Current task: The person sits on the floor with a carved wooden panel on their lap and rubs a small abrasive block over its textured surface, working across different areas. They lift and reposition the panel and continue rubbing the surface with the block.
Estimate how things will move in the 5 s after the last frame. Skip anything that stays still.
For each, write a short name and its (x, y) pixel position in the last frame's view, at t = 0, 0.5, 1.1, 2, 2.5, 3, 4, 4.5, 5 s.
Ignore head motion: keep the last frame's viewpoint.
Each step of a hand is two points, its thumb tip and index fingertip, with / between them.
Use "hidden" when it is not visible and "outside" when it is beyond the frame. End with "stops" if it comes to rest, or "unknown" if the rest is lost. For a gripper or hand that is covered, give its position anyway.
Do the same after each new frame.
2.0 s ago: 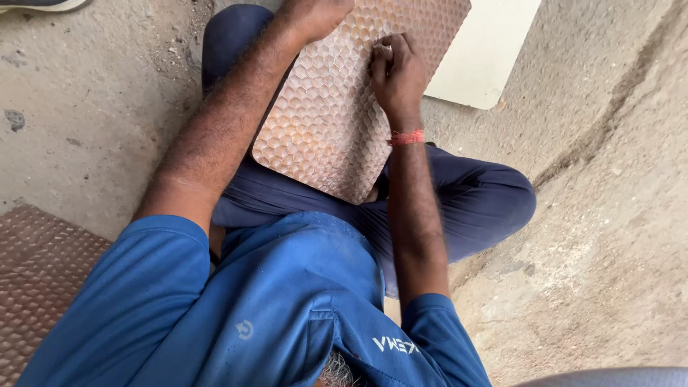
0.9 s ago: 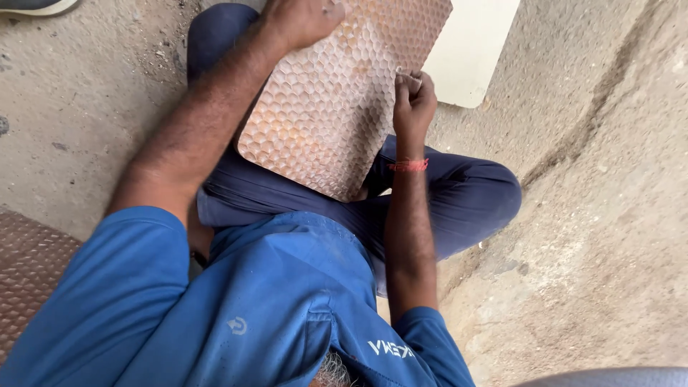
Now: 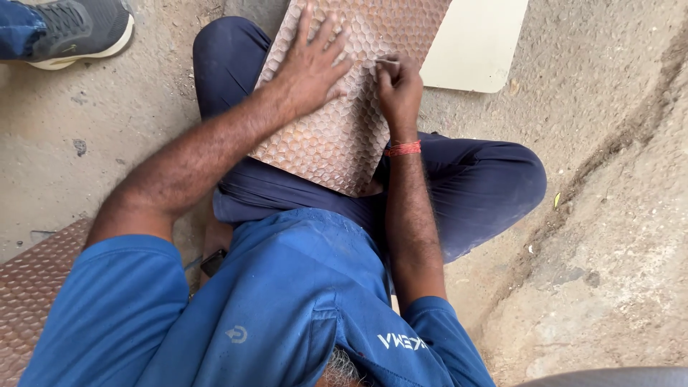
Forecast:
brown honeycomb-textured wooden panel: (346, 71) (334, 56) (334, 51) (330, 42) stops
small folded piece of sandpaper: (388, 66) (359, 39) (359, 36) (383, 47) (360, 59) (363, 66) (364, 55) (353, 48) (369, 23)
left hand: (341, 96)/(348, 53) (348, 148)/(350, 102) (348, 145)/(354, 102) (355, 53)/(355, 34) (352, 32)/(356, 28) (351, 44)/(355, 26) (364, 48)/(357, 44) (347, 35)/(345, 28) (352, 38)/(359, 29)
right hand: (379, 67)/(383, 60) (354, 42)/(357, 38) (356, 38)/(359, 36) (399, 21)/(380, 24) (363, 39)/(360, 32) (362, 50)/(363, 38) (374, 39)/(373, 30) (343, 79)/(355, 10) (368, 39)/(374, 38)

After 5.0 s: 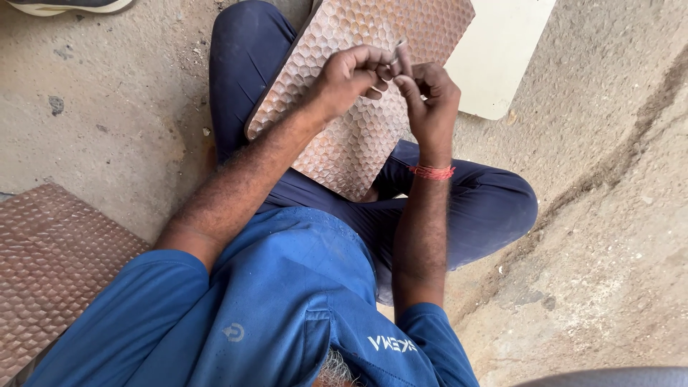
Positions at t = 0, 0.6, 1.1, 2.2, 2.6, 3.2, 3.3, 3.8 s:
small folded piece of sandpaper: (400, 61) (406, 67) (397, 70) (411, 83) (408, 90) (403, 91) (401, 89) (404, 84)
left hand: (380, 72)/(389, 64) (390, 87)/(388, 70) (377, 63)/(379, 57) (388, 65)/(383, 67) (374, 67)/(386, 73) (390, 74)/(388, 63) (392, 72)/(390, 59) (388, 84)/(387, 70)
right hand: (397, 77)/(402, 76) (397, 78)/(404, 73) (405, 83)/(407, 80) (426, 97)/(436, 69) (427, 88)/(419, 94) (404, 101)/(411, 76) (398, 100)/(400, 91) (399, 92)/(409, 87)

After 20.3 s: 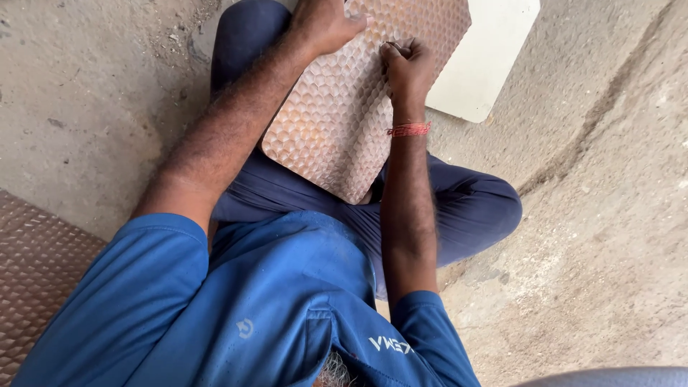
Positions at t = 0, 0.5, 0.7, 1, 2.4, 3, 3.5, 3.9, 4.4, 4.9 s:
brown honeycomb-textured wooden panel: hidden hidden (360, 82) hidden hidden (361, 86) (361, 92) stops

